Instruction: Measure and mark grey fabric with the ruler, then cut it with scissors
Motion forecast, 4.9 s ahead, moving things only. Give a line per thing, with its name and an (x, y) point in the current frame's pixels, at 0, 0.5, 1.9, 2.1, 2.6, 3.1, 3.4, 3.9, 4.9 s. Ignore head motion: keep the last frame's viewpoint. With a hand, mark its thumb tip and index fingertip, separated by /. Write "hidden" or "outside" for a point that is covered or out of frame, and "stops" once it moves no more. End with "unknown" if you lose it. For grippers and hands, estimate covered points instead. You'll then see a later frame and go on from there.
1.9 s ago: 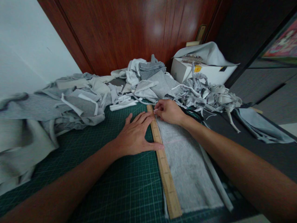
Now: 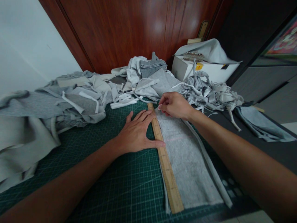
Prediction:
wooden ruler: (163, 157) (163, 156) (164, 156) (163, 156) (163, 156) (164, 157) (163, 157) (162, 156) (128, 160)
pink tailor's chalk: (160, 107) (157, 113) (163, 135) (165, 142) (164, 139) (157, 116) (164, 112) (167, 108) (167, 108)
left hand: (165, 146)/(158, 116) (166, 147)/(157, 116) (165, 146)/(157, 117) (164, 146)/(158, 117) (165, 147)/(157, 117) (166, 146)/(157, 117) (165, 147)/(158, 116) (160, 140)/(158, 122) unknown
right hand: (160, 108)/(160, 107) (158, 114)/(157, 114) (166, 135)/(165, 138) (170, 142)/(169, 146) (168, 138)/(166, 140) (160, 115)/(158, 116) (164, 113)/(165, 112) (187, 106)/(184, 106) (190, 117)/(184, 107)

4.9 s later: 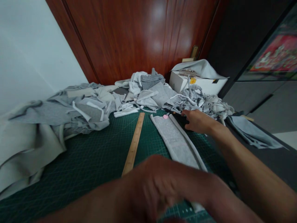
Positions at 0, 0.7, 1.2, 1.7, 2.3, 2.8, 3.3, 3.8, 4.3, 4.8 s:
light grey fabric strip: (180, 151) (180, 151) (180, 151) (193, 158) (156, 155) (151, 156) (152, 160) (163, 145) (165, 136) (179, 139)
black tailor's scissors: (181, 116) (181, 116) (181, 116) (198, 115) (199, 119) (203, 117) hidden hidden (204, 91) (214, 96)
right hand: (187, 125)/(181, 116) (187, 124)/(181, 115) (188, 124)/(180, 113) (188, 125)/(181, 112) (184, 127)/(175, 117) (188, 124)/(177, 115) (185, 118)/(176, 107) (183, 97)/(180, 105) (162, 121)/(173, 108) (170, 117)/(178, 106)

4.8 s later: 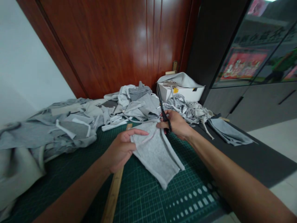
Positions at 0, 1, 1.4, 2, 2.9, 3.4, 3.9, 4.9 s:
light grey fabric strip: (155, 149) (161, 151) (162, 152) (160, 142) (114, 109) (104, 109) (105, 108) (101, 111)
black tailor's scissors: (164, 115) (162, 116) (162, 117) (163, 114) (131, 173) (126, 175) (124, 163) (119, 149)
left hand: (140, 150)/(147, 135) (144, 155)/(152, 138) (148, 150)/(153, 142) (142, 151)/(149, 125) (109, 117)/(106, 96) (109, 121)/(92, 87) (112, 120)/(91, 86) (111, 117)/(89, 96)
right hand: (154, 128)/(161, 116) (157, 130)/(160, 119) (160, 130)/(159, 119) (157, 124)/(160, 116) outside/(125, 181) outside/(123, 186) (109, 210)/(117, 174) (110, 180)/(115, 160)

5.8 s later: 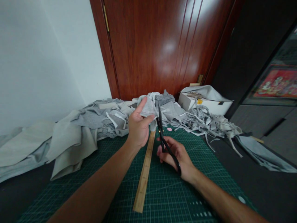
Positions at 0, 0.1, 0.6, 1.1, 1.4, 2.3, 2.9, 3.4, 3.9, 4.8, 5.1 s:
left hand: (158, 116)/(149, 97) (159, 115)/(147, 96) (156, 116)/(149, 96) (158, 116)/(149, 96) (161, 116)/(150, 95) (161, 119)/(153, 98) stops

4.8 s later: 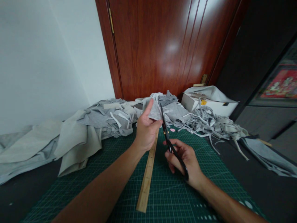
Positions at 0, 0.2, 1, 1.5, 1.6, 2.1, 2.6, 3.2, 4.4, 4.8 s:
light grey fabric strip: (155, 110) (156, 110) (158, 112) (160, 114) (159, 114) (153, 115) (148, 118) (153, 127) (146, 126) (146, 126)

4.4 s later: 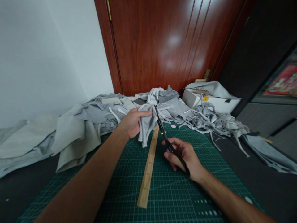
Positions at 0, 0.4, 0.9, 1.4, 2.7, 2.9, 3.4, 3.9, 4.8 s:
light grey fabric strip: (147, 122) (147, 121) (146, 116) (142, 113) (147, 123) (148, 121) (151, 117) (151, 118) (150, 116)
left hand: (154, 114)/(154, 109) (150, 113)/(152, 111) (153, 119)/(151, 106) (143, 118)/(144, 101) (157, 117)/(152, 112) (158, 120)/(153, 109) (160, 120)/(156, 103) (159, 118)/(156, 104) (158, 118)/(154, 101)
right hand: (160, 157)/(163, 147) (161, 157)/(163, 146) (162, 161)/(164, 148) (162, 166)/(160, 152) (163, 157)/(163, 147) stops

